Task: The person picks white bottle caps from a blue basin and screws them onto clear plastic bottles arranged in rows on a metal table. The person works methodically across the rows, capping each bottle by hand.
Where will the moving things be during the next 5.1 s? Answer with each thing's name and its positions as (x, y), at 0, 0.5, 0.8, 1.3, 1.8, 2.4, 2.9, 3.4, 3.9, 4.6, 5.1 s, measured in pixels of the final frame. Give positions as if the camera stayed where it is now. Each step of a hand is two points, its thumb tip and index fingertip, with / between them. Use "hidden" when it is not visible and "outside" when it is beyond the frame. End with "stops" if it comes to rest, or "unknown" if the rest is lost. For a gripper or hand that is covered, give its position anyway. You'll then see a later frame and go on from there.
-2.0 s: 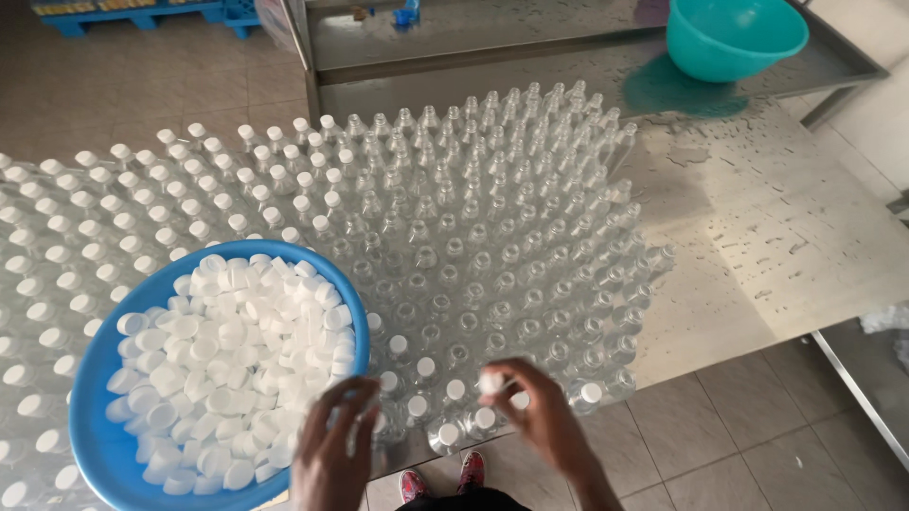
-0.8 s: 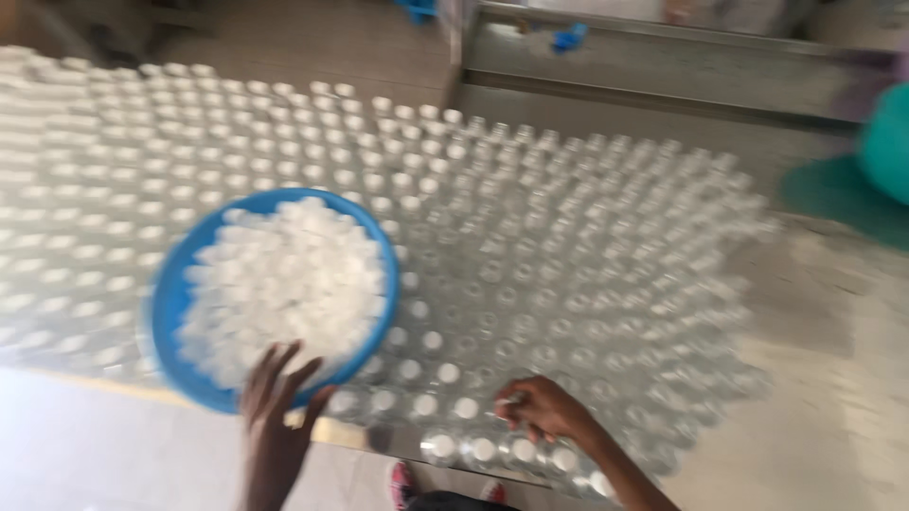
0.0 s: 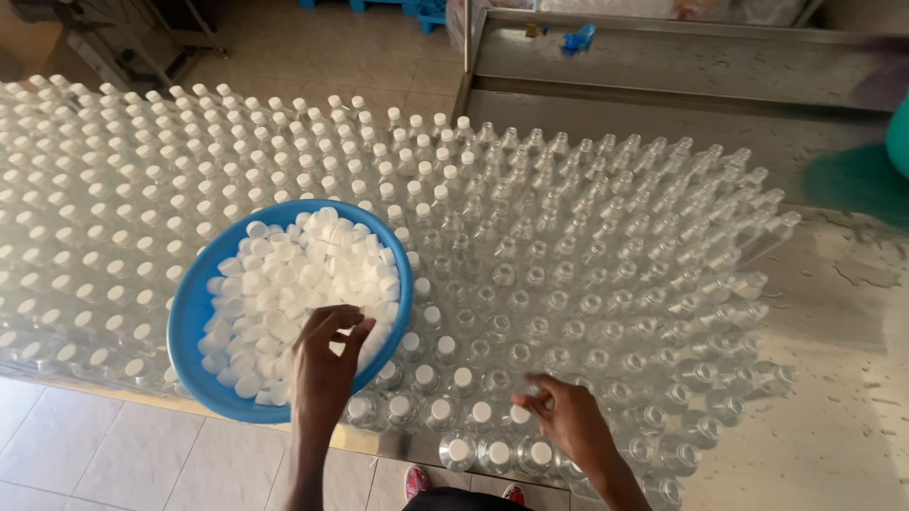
white bottle cap: hidden hidden hidden hidden hidden (445, 341) (492, 339) (481, 340) (483, 345) stops
white bottle cap: hidden hidden hidden hidden hidden hidden hidden hidden hidden (398, 324) (478, 306)
left hand: (376, 327)/(374, 326) (454, 373)/(451, 351) (334, 355)/(332, 336) (320, 353)/(322, 333) (367, 322)/(371, 291) (442, 350)/(426, 298) (416, 355)/(416, 323) (314, 354)/(318, 335) (347, 336)/(352, 313) (400, 337)/(402, 306) (418, 336)/(413, 311)
right hand: (517, 410)/(524, 379) (496, 381)/(493, 353) (495, 387)/(494, 369) (490, 380)/(488, 375) (498, 379)/(497, 378) (485, 369)/(490, 325) (485, 349)/(478, 327) (470, 352)/(470, 336) (476, 354)/(475, 344) (460, 339)/(461, 304) (472, 317)/(463, 302)

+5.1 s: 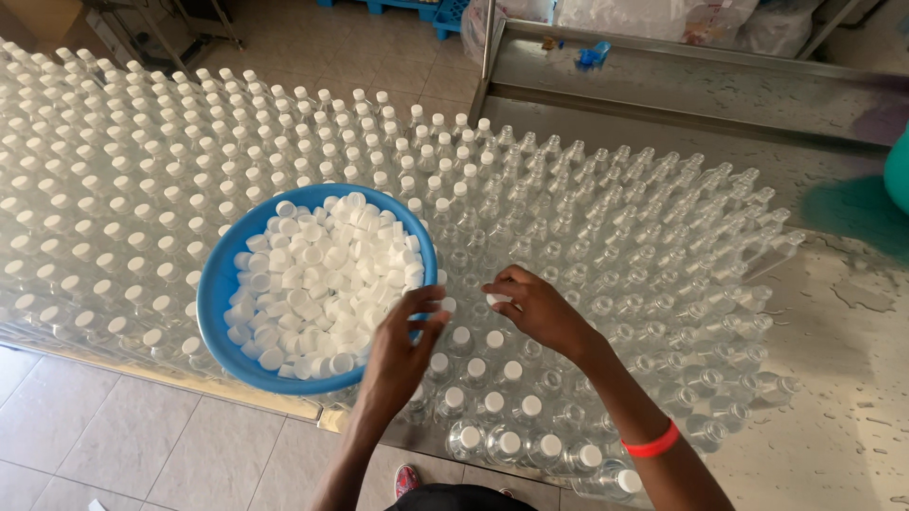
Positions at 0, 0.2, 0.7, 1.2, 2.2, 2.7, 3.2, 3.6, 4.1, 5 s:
white bottle cap: (497, 297) (485, 302) (481, 304) stops
white bottle cap: hidden hidden hidden hidden (441, 287) (481, 277) (471, 276) stops
left hand: (445, 317)/(439, 294) (378, 325)/(378, 307) (342, 329)/(347, 318) (346, 328)/(347, 309) (441, 299)/(442, 274) (367, 324)/(366, 301) (347, 325)/(352, 309) (371, 298)/(377, 279) (399, 265)/(404, 240) (400, 279)/(407, 251)
right hand: (491, 307)/(483, 293) (483, 314)/(474, 295) (475, 309)/(473, 298) (478, 308)/(473, 311) (459, 308)/(445, 268) (477, 290)/(478, 272) (459, 283)/(466, 276) (465, 283)/(465, 278) (463, 281)/(465, 277) (459, 256)/(458, 241)

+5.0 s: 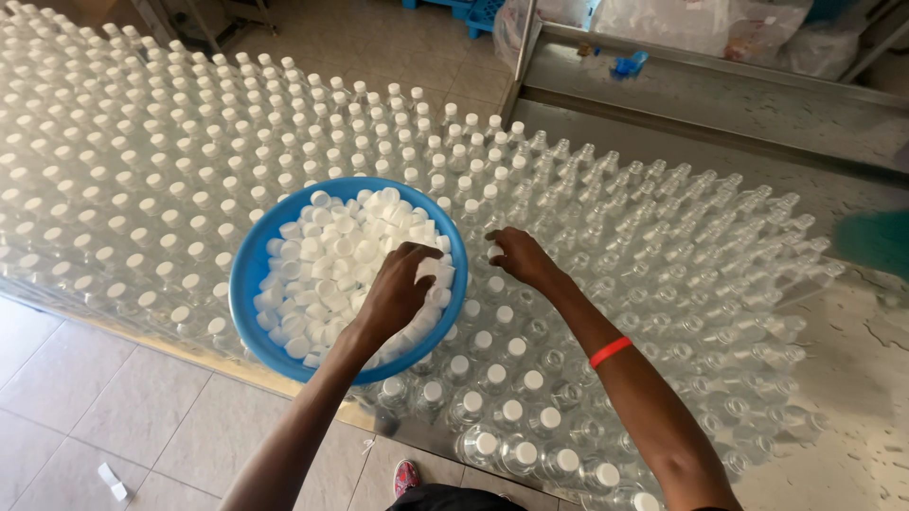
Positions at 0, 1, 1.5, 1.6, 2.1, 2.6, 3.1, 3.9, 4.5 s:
white bottle cap: hidden hidden hidden hidden (490, 212) (484, 230) (483, 229) (479, 234) hidden
left hand: (433, 278)/(442, 250) (445, 272)/(443, 262) (441, 267)/(444, 245) (447, 263)/(449, 243) (441, 278)/(433, 252) (404, 317)/(410, 303) (405, 314)/(413, 304) (431, 281)/(439, 264) (452, 248)/(449, 242)
right hand: (489, 258)/(487, 243) (477, 258)/(481, 257) (474, 244)/(472, 227) (465, 257)/(458, 221) (484, 222)/(479, 205) (479, 241)/(478, 229) (476, 238)/(475, 225) (472, 241)/(474, 233) (474, 230)/(474, 210)

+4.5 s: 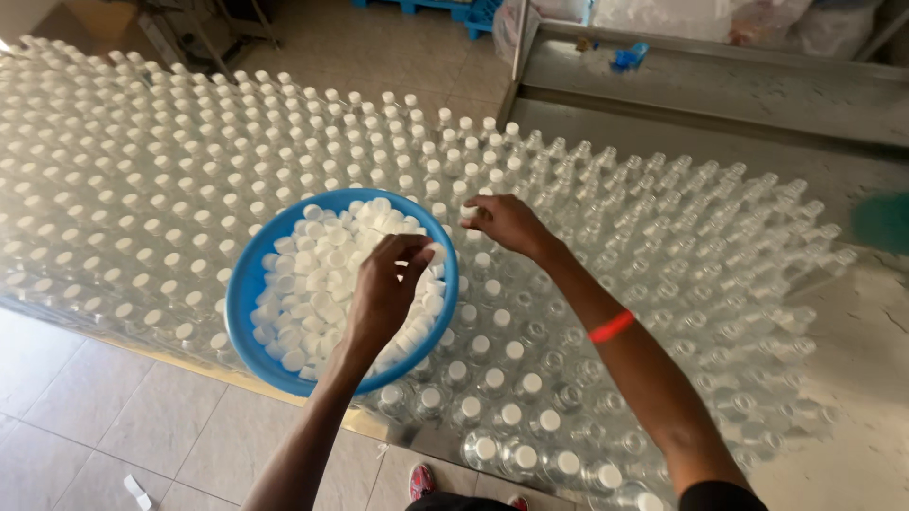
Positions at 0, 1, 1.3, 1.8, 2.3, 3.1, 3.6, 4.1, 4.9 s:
white bottle cap: (469, 214) (605, 425) (593, 429) (588, 426) (591, 430) stops
white bottle cap: hidden hidden hidden hidden hidden (549, 365) (574, 390) stops
left hand: (434, 251)/(433, 245) (584, 399)/(580, 386) (490, 369)/(496, 358) (394, 323)/(400, 315) (406, 291)/(410, 273) (549, 373)/(542, 357) (498, 354)/(498, 326) (382, 310)/(384, 295) (413, 302)/(407, 284)
right hand: (464, 230)/(464, 211) (599, 438)/(598, 414) (587, 450)/(586, 422) (581, 431)/(586, 418) (587, 435)/(584, 424) (576, 412)/(587, 366) (571, 404)/(573, 384) (564, 393)/(566, 387) (570, 396)/(567, 385)

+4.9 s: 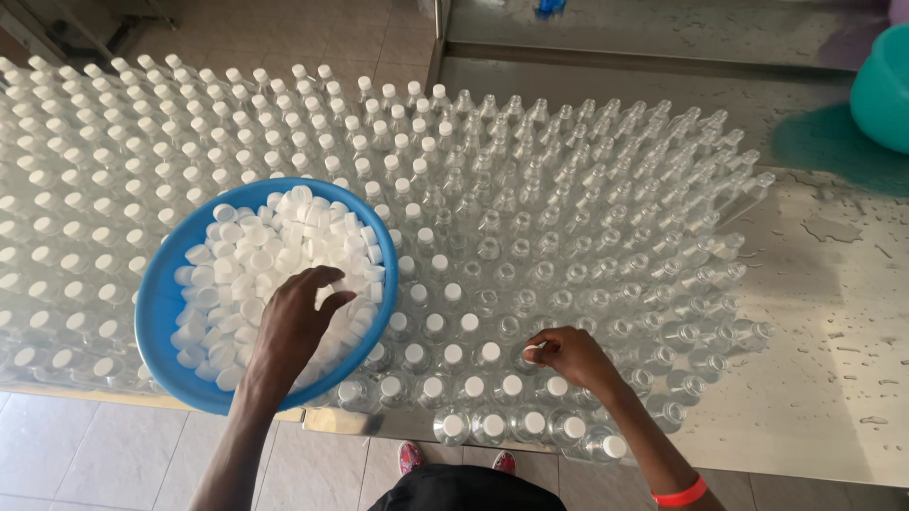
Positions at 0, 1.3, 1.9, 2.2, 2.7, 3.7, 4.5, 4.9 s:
white bottle cap: hidden hidden hidden hidden (455, 301) (491, 286) (490, 293) (489, 295)
left hand: (354, 293)/(345, 275) (305, 320)/(313, 309) (357, 286)/(373, 266) (372, 282)/(376, 272) (446, 312)/(449, 309) (346, 310)/(351, 295) (376, 296)/(382, 275) (403, 307)/(403, 273)
right hand: (531, 356)/(528, 346) (504, 324)/(505, 316) (508, 323)/(505, 319) (514, 323)/(507, 318) (481, 334)/(477, 278) (485, 292)/(485, 280) (492, 294)/(488, 289) (481, 296)/(483, 278)

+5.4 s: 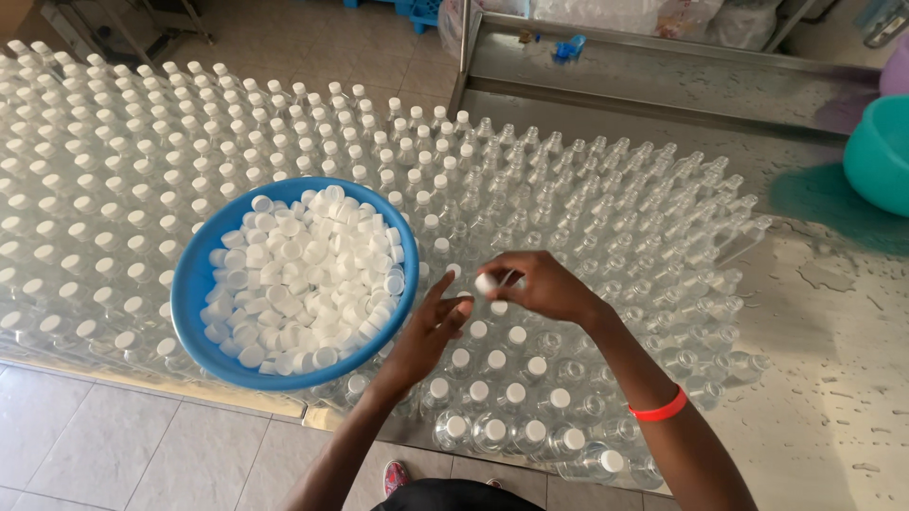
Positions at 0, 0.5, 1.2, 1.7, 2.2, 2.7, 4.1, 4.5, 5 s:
white bottle cap: hidden hidden hidden hidden (453, 261) (484, 242) (473, 252) (476, 246) hidden
left hand: (467, 308)/(452, 271) (353, 305)/(355, 284) (386, 298)/(402, 278) (392, 294)/(396, 271) (452, 259)/(458, 253) (420, 295)/(406, 269) (389, 329)/(397, 312) (384, 331)/(391, 309) (365, 277)/(360, 266)
right hand: (488, 299)/(481, 278) (485, 288)/(483, 271) (480, 280)/(476, 279) (481, 279)/(477, 275) (476, 281)/(464, 236) (481, 256)/(480, 237) (466, 252)/(466, 254) (466, 248)/(474, 240) (427, 269)/(416, 248)

